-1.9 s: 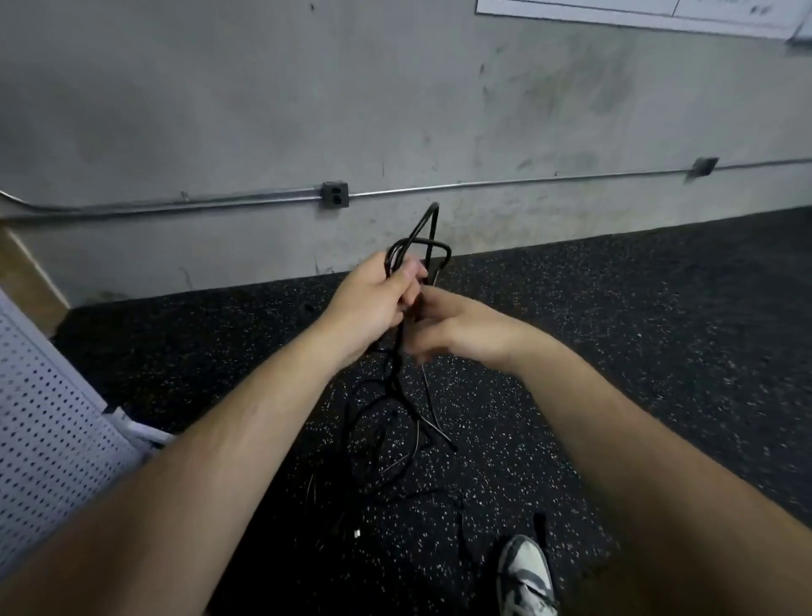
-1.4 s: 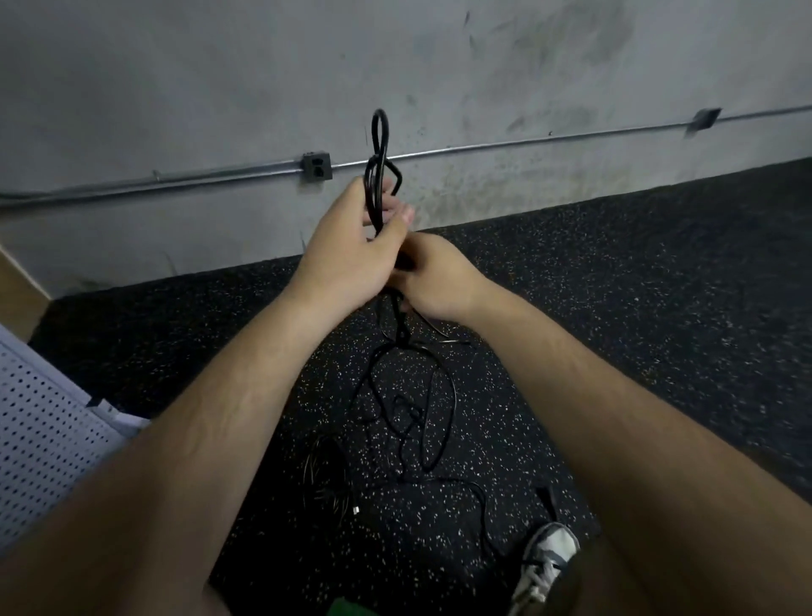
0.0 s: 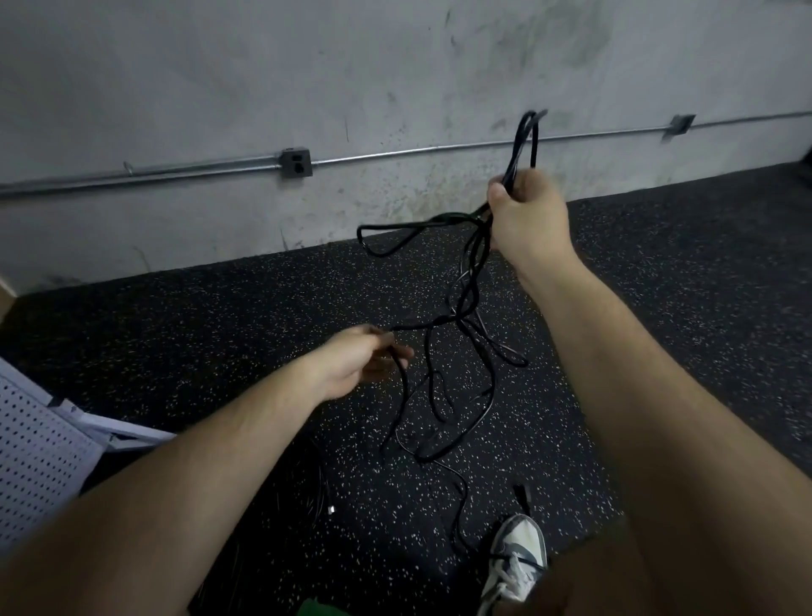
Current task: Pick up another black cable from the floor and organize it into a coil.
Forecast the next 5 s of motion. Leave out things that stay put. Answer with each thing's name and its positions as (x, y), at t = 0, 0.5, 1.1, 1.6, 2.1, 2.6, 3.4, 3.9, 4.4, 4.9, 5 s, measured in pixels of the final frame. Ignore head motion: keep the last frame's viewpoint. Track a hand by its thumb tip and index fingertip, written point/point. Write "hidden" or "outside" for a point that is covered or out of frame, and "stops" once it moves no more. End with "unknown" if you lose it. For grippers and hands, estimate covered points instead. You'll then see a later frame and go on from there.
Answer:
black power cable: (467, 298) (370, 390) (347, 393) (353, 349) (300, 347) (248, 316) (267, 278) (250, 290) (208, 270) (249, 259) (248, 255)
left hand: (392, 338)/(395, 341) (359, 247)/(370, 256) (320, 235)/(335, 241) (305, 257)/(316, 290) (138, 159)/(197, 177) outside/(44, 130) (236, 241)/(265, 279) (106, 178)/(97, 230) (149, 189)/(183, 237) (213, 213)/(177, 273) (208, 211)/(173, 270)
right hand: (497, 181)/(491, 181) (370, 261)/(373, 275) (347, 280)/(365, 279) (365, 211)/(360, 218) (279, 298)/(281, 315) (287, 344)/(292, 367) (241, 283)/(260, 292) (296, 331)/(308, 365) (226, 279)/(233, 306) (226, 219)/(242, 189) (218, 221)/(213, 233)

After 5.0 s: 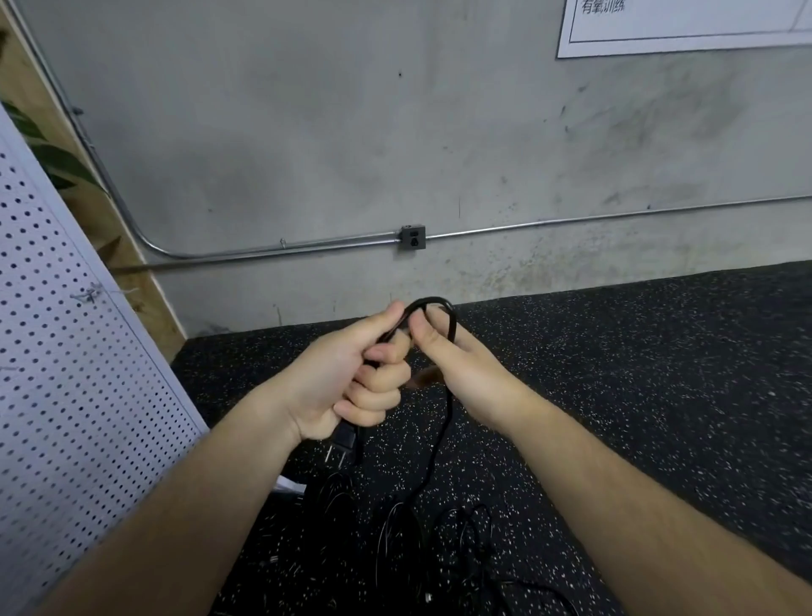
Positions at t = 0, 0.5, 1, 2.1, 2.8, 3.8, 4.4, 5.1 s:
black power cable: (425, 343) (406, 340) (426, 351) (327, 325) (429, 365) (450, 384) (460, 390) (390, 319)
left hand: (402, 306)/(370, 354) (365, 283)/(364, 322) (448, 345)/(437, 339) (327, 280)/(314, 283) (420, 308)/(431, 343) (432, 332)/(438, 369) (446, 347)/(466, 376) (337, 267)/(357, 300)
right hand: (406, 314)/(390, 319) (435, 262)/(437, 288) (443, 260)/(437, 287) (391, 428)/(396, 437) (462, 299)/(457, 300) (457, 281)/(467, 315) (464, 275)/(469, 308) (437, 436)/(440, 443)

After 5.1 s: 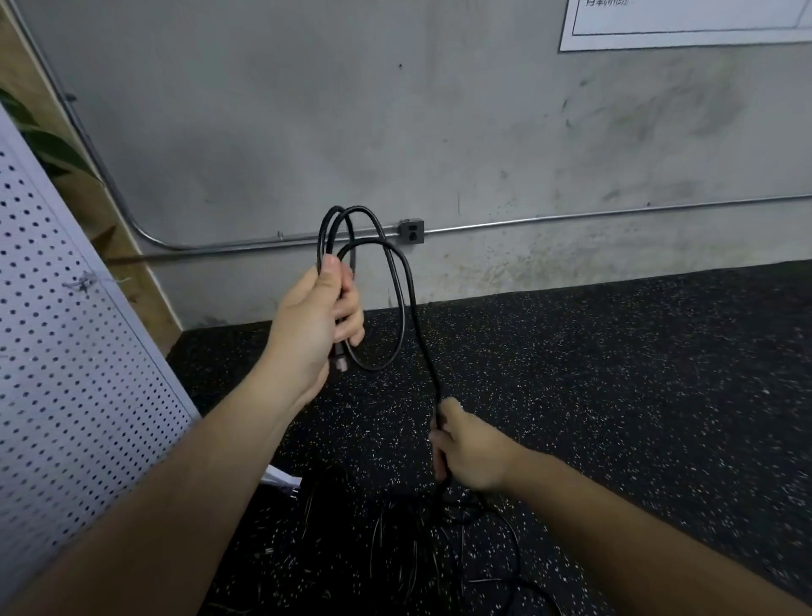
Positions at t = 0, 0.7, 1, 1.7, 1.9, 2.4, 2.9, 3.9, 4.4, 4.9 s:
black power cable: (387, 311) (416, 347) (422, 364) (427, 351) (432, 349) (428, 351) (428, 363) (454, 358) (465, 377) (437, 435)
left hand: (333, 256)/(353, 290) (413, 313)/(419, 359) (426, 317)/(409, 355) (390, 287)/(376, 321) (387, 274)/(375, 317) (400, 282)/(400, 334) (421, 316)/(415, 335) (445, 342)/(448, 358) (433, 385)/(451, 387) (446, 365)/(431, 398)
right hand: (432, 429)/(436, 436) (412, 352)/(417, 371) (428, 336)/(445, 337) (445, 371)/(452, 364) (450, 339)/(460, 346) (423, 329)/(414, 318) (425, 317)/(430, 325) (462, 332)/(465, 261) (497, 339)/(499, 340) (434, 369)/(438, 370)

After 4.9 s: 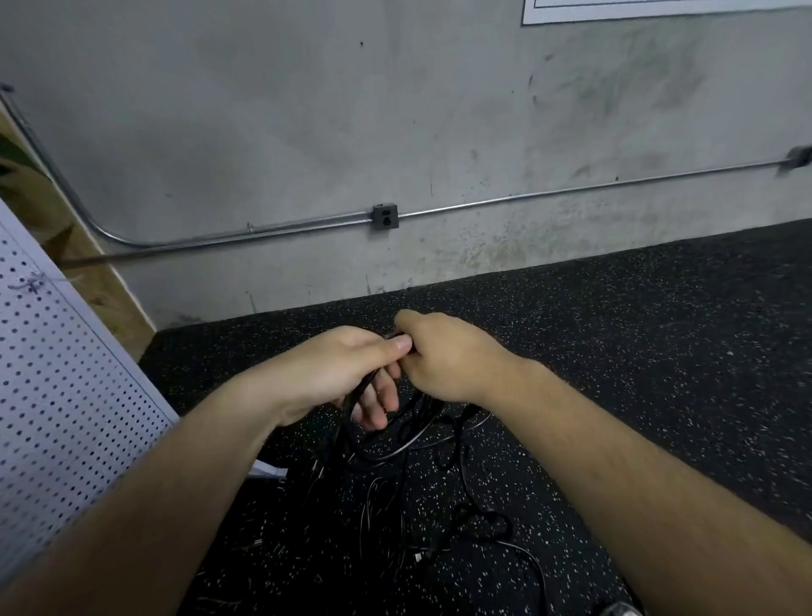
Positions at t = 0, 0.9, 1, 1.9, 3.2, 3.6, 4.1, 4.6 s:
black power cable: (406, 413) (387, 341) (392, 339) (399, 344) (385, 327) (400, 313) (403, 320) (402, 320)
left hand: (411, 343)/(399, 377) (344, 274)/(343, 303) (346, 270)/(347, 300) (356, 279)/(344, 313) (342, 274)/(336, 286) (325, 259)/(327, 277) (322, 258)/(326, 274) (328, 254)/(333, 271)
right hand: (402, 349)/(405, 349) (448, 397)/(423, 379) (440, 394)/(429, 373) (449, 318)/(458, 328) (449, 322)/(433, 309) (485, 310)/(468, 304) (483, 312)/(470, 307) (466, 349)/(466, 338)

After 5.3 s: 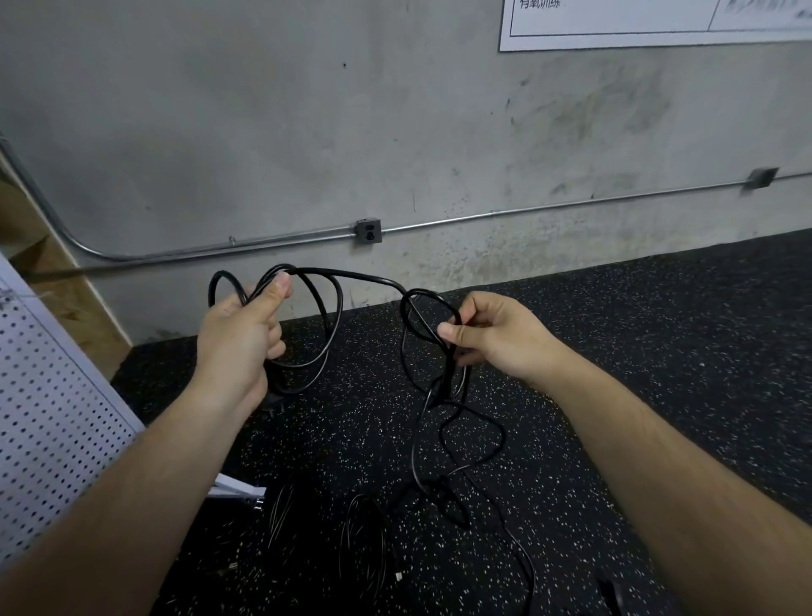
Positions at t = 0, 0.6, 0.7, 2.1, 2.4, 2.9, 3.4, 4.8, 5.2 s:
black power cable: (381, 337) (387, 343) (381, 342) (387, 388) (394, 394) (421, 322) (403, 395) (356, 372) (360, 428)
left hand: (283, 272)/(284, 287) (302, 292)/(320, 299) (304, 299)/(325, 309) (393, 323)/(406, 352) (390, 329)/(409, 357) (342, 339)/(345, 334) (428, 344)/(405, 361) (354, 347)/(364, 317) (346, 402)/(363, 402)
right hand: (441, 332)/(463, 332) (438, 317)/(429, 338) (434, 326)/(422, 347) (393, 355)/(385, 346) (394, 366)/(400, 350) (459, 290)/(466, 287) (416, 346)/(409, 325) (391, 325)/(396, 318) (370, 410)/(330, 337)

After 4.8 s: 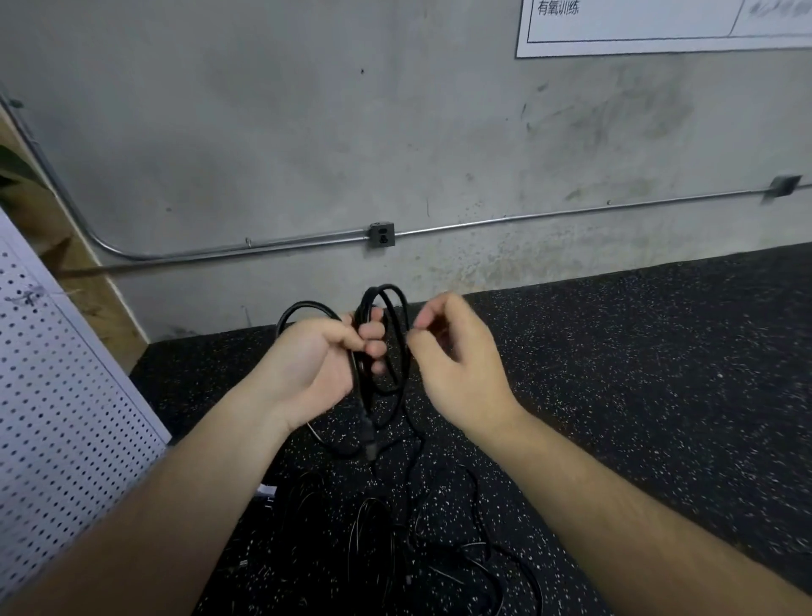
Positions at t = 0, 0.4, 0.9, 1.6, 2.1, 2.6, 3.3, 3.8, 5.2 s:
black power cable: (374, 375) (378, 430) (408, 369) (398, 409) (363, 360) (301, 336) (369, 376) (376, 419) (401, 374)
left hand: (373, 350)/(383, 320) (364, 404)/(381, 405) (388, 382)/(396, 370) (412, 332)/(416, 402) (353, 282)/(329, 326) (316, 280)/(324, 308) (388, 313)/(359, 344) (398, 373)/(354, 376) (387, 354)/(398, 360)
right hand: (410, 329)/(415, 322) (388, 412)/(349, 339) (414, 328)/(432, 319) (407, 361)/(393, 353) (398, 408)/(381, 390) (356, 426)/(364, 422) (402, 380)/(419, 362) (384, 407)/(357, 310) (433, 346)/(435, 351)

